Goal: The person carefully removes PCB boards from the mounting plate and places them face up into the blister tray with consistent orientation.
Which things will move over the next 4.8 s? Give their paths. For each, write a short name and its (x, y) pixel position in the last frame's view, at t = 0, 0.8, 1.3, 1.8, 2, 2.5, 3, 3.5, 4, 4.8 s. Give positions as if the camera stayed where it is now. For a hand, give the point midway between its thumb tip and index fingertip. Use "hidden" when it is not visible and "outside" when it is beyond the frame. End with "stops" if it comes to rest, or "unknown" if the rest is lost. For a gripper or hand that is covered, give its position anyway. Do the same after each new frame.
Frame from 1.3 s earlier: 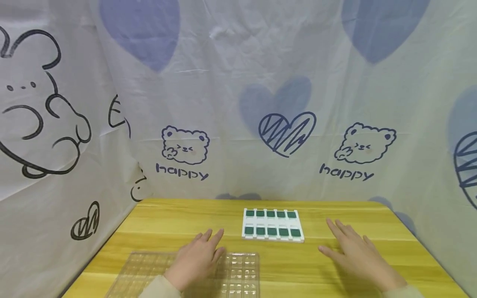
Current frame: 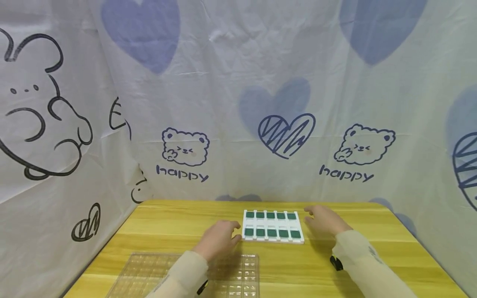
left hand: (239, 228) (243, 228) (244, 228) (244, 231) (245, 232) (245, 233) stops
right hand: (299, 212) (290, 208) (290, 208) (288, 209) (288, 210) (289, 211) (289, 213) (290, 215) (293, 214) (298, 214)

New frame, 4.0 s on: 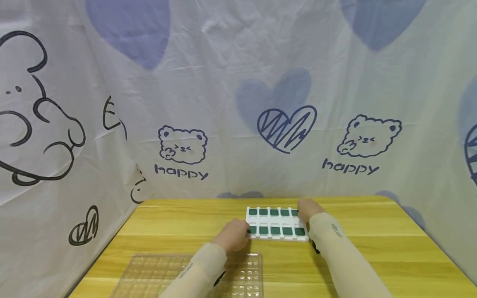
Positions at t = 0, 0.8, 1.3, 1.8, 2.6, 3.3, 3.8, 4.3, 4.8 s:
white PCB mounting plate: (277, 223) (280, 224) (284, 225) (287, 226) (293, 229) (299, 234) (302, 236) (305, 239) (308, 242)
small green PCB board: (253, 212) (257, 212) (260, 213) (263, 213) (268, 216) (273, 221) (275, 222) (277, 225) (280, 228)
small green PCB board: (264, 212) (268, 213) (271, 213) (274, 214) (279, 216) (285, 221) (287, 223) (289, 225) (291, 229)
left hand: (246, 233) (249, 234) (252, 234) (255, 235) (258, 237) (263, 241) (269, 242) (271, 246) (274, 250)
right hand: (296, 211) (301, 210) (304, 209) (307, 209) (313, 213) (320, 218) (323, 220) (325, 220) (328, 224)

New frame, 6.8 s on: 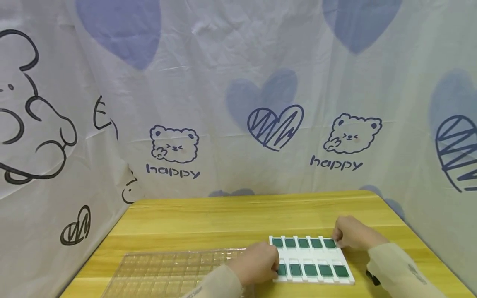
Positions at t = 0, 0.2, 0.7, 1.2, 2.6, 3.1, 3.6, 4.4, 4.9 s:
white PCB mounting plate: (309, 258) (311, 261) (314, 271) (315, 279) (314, 283) stops
small green PCB board: (277, 243) (278, 245) (279, 254) (280, 261) (280, 266) stops
small green PCB board: (290, 243) (290, 245) (293, 254) (294, 261) (294, 266) stops
left hand: (271, 269) (272, 273) (271, 285) (271, 295) unknown

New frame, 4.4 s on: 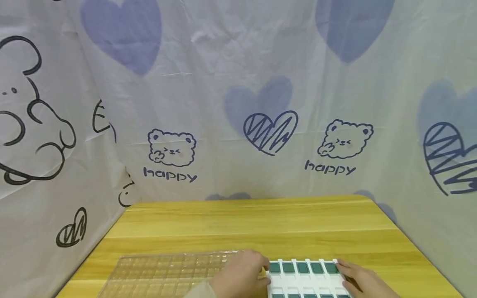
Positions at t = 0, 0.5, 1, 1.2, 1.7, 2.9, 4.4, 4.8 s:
small green PCB board: (274, 267) (274, 267) (274, 267) (274, 267) (274, 266) (274, 267) (266, 260) (262, 259)
left hand: (267, 271) (264, 259) (268, 258) (269, 259) (269, 263) (271, 264) (265, 259) (260, 257)

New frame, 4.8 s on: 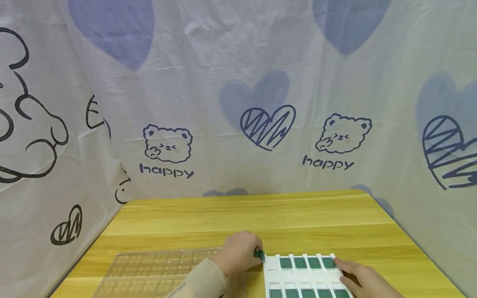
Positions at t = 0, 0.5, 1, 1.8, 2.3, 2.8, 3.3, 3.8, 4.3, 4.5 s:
small green PCB board: (259, 255) (251, 252) (247, 252) (240, 251) stops
left hand: (257, 253) (251, 251) (247, 250) (239, 249) stops

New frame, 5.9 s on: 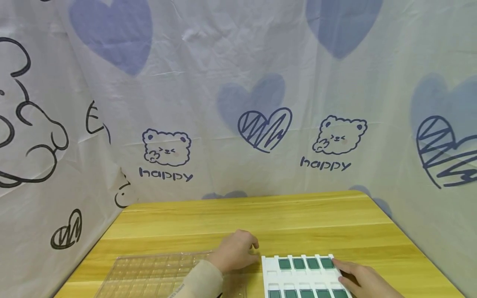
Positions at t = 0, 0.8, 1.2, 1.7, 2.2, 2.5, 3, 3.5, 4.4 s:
left hand: (255, 248) (276, 251) (281, 256) (282, 261) (282, 260) (282, 260) (282, 260) (282, 260) (276, 258)

